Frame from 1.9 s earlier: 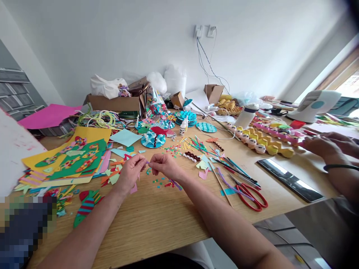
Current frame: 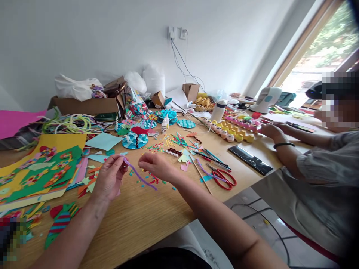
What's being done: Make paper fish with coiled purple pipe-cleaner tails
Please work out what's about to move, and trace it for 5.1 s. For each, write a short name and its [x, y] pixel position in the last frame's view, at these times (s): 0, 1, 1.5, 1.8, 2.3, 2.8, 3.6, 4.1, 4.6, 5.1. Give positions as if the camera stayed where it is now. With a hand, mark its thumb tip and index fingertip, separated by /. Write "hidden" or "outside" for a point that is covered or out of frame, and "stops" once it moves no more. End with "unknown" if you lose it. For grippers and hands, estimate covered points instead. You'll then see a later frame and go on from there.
purple pipe cleaner: [139, 176] [136, 171] [139, 186] [137, 183] [134, 184] [134, 178] [134, 177] [123, 192] [112, 185] [122, 190]
thin wooden skewer: [200, 173] [200, 173] [197, 170] [199, 160] [154, 159] [155, 156] [153, 159] [151, 160] stops
left hand: [125, 158]/[122, 157] [116, 154]/[113, 152] [132, 159]/[129, 157] [133, 158]/[130, 157] [135, 156]/[135, 153] [131, 152]/[132, 152] [134, 155]/[135, 154] [134, 156]/[133, 156] [134, 154]/[133, 155] [135, 157]/[138, 159]
right hand: [140, 165]/[142, 169] [155, 188]/[156, 197] [201, 174]/[201, 178] [204, 166]/[204, 170] [158, 159]/[156, 162] [157, 157]/[155, 159] [143, 156]/[141, 160] [142, 160]/[142, 163] [141, 160]/[138, 162] [133, 157]/[136, 164]

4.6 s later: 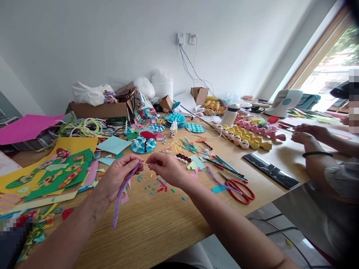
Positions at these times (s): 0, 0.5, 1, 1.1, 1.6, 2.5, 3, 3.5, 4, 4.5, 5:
purple pipe cleaner: [121, 192] [130, 199] [127, 194] [125, 194] [125, 190] [129, 186] [135, 193] [141, 192] [146, 184] [162, 153] [159, 152]
thin wooden skewer: [157, 166] [158, 167] [159, 167] [159, 167] [157, 166] [156, 165] [159, 165] [161, 165] [172, 168] [172, 171] [169, 167]
left hand: [143, 160]/[142, 161] [145, 164]/[147, 165] [143, 165]/[146, 167] [143, 165]/[146, 167] [144, 165]/[146, 168] [144, 164]/[144, 166] [144, 162]/[146, 162] [145, 161]/[145, 160] [148, 160]/[147, 159] [147, 162]/[146, 162] [149, 164]/[149, 165]
right hand: [150, 166]/[147, 168] [143, 163]/[145, 171] [145, 165]/[147, 169] [145, 165]/[147, 169] [143, 163]/[148, 169] [143, 163]/[149, 167] [146, 165]/[148, 166] [147, 164]/[148, 165] [145, 167]/[142, 167] [148, 163]/[146, 166] [150, 163]/[151, 166]

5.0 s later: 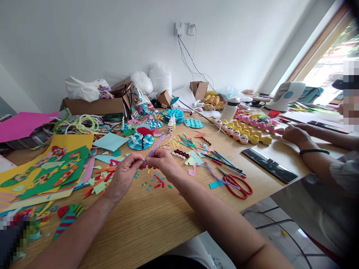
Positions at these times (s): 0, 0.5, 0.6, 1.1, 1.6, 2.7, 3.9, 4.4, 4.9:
purple pipe cleaner: [155, 149] [149, 149] [149, 149] [140, 143] [138, 157] [152, 177] [156, 177] [150, 173] [146, 166]
thin wooden skewer: [164, 164] [164, 166] [164, 166] [161, 143] [167, 146] [155, 151] [156, 150] [153, 147] [151, 149]
left hand: [144, 161]/[145, 162] [139, 162]/[140, 163] [140, 163]/[140, 164] [124, 153]/[121, 152] [133, 158]/[128, 157] [134, 161]/[132, 155] [141, 154]/[142, 155] [138, 152]/[138, 155] [138, 153]/[136, 158]
right hand: [145, 160]/[146, 163] [141, 161]/[142, 164] [140, 161]/[142, 163] [141, 167]/[136, 168] [137, 159]/[135, 164] [137, 157]/[138, 162] [143, 154]/[143, 160] [142, 155]/[144, 157] [142, 162]/[134, 159]

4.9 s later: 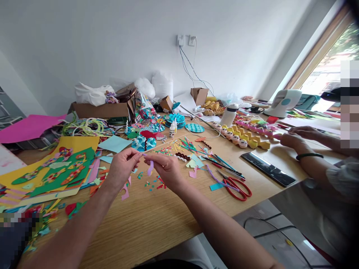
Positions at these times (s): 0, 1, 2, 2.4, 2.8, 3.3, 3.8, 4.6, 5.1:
purple pipe cleaner: [150, 166] [142, 141] [153, 168] [149, 160] [147, 159] [147, 158] [147, 159] [154, 177] [158, 171]
thin wooden skewer: [155, 150] [157, 149] [163, 156] [162, 154] [159, 153] [158, 152] [158, 153] [180, 182] [175, 160]
left hand: [143, 154]/[141, 158] [139, 157]/[136, 163] [143, 161]/[141, 167] [144, 160]/[143, 165] [143, 160]/[143, 163] [143, 158]/[145, 158] [146, 157]/[144, 161] [150, 175]/[146, 184] [148, 164]/[144, 169]
right hand: [148, 161]/[140, 159] [156, 155]/[152, 158] [148, 165]/[150, 169] [151, 161]/[147, 157] [149, 161]/[146, 158] [150, 160]/[146, 158] [149, 160]/[148, 161] [158, 176]/[162, 180] [154, 165]/[155, 167]

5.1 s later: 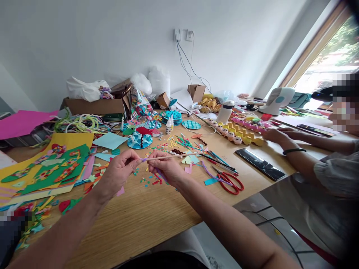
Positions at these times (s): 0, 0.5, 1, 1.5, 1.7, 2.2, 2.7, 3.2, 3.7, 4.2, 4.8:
purple pipe cleaner: [153, 167] [152, 165] [150, 166] [141, 157] [141, 156] [143, 155] [146, 164] [145, 163] [145, 159] stops
thin wooden skewer: [169, 156] [163, 154] [157, 151] [155, 149] [155, 148] [154, 149] [166, 163] [172, 158] [161, 155] [160, 155] [157, 153]
left hand: [142, 160]/[139, 165] [141, 157]/[138, 163] [137, 157]/[136, 164] [141, 159]/[138, 159] [141, 158]/[142, 154] [138, 155]/[141, 158] [142, 163]/[140, 170] [138, 165]/[139, 169] [138, 160]/[141, 160] [130, 165]/[139, 162] [140, 163]/[141, 158]
right hand: [148, 161]/[150, 163] [146, 158]/[146, 162] [144, 155]/[146, 159] [144, 153]/[146, 158] [143, 154]/[146, 159] [142, 159]/[144, 160] [155, 163]/[154, 166] [152, 166]/[153, 166] [148, 160]/[150, 164] stops

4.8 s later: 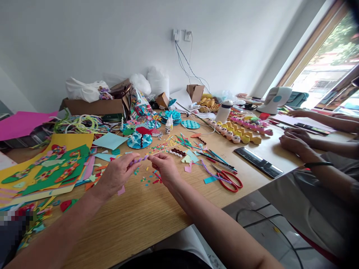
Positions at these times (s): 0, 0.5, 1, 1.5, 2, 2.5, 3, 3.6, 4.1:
purple pipe cleaner: [143, 158] [144, 158] [146, 161] [149, 169] [147, 160] [147, 163] [152, 180] [147, 154] [148, 156]
thin wooden skewer: [158, 152] [156, 152] [160, 160] [173, 163] [159, 153] [158, 160] [171, 181] [160, 147] hidden
left hand: [140, 162]/[141, 157] [142, 159]/[144, 163] [143, 162]/[143, 169] [141, 172]/[144, 177] [142, 162]/[143, 166] [144, 165]/[142, 171] [134, 184]/[144, 182] [142, 158]/[142, 164] unknown
right hand: [149, 156]/[151, 160] [146, 159]/[147, 162] [152, 164]/[153, 167] [156, 169]/[157, 168] [150, 160]/[152, 163] [153, 163]/[153, 166] [159, 178]/[162, 182] [151, 151]/[152, 155] [151, 155]/[151, 156]

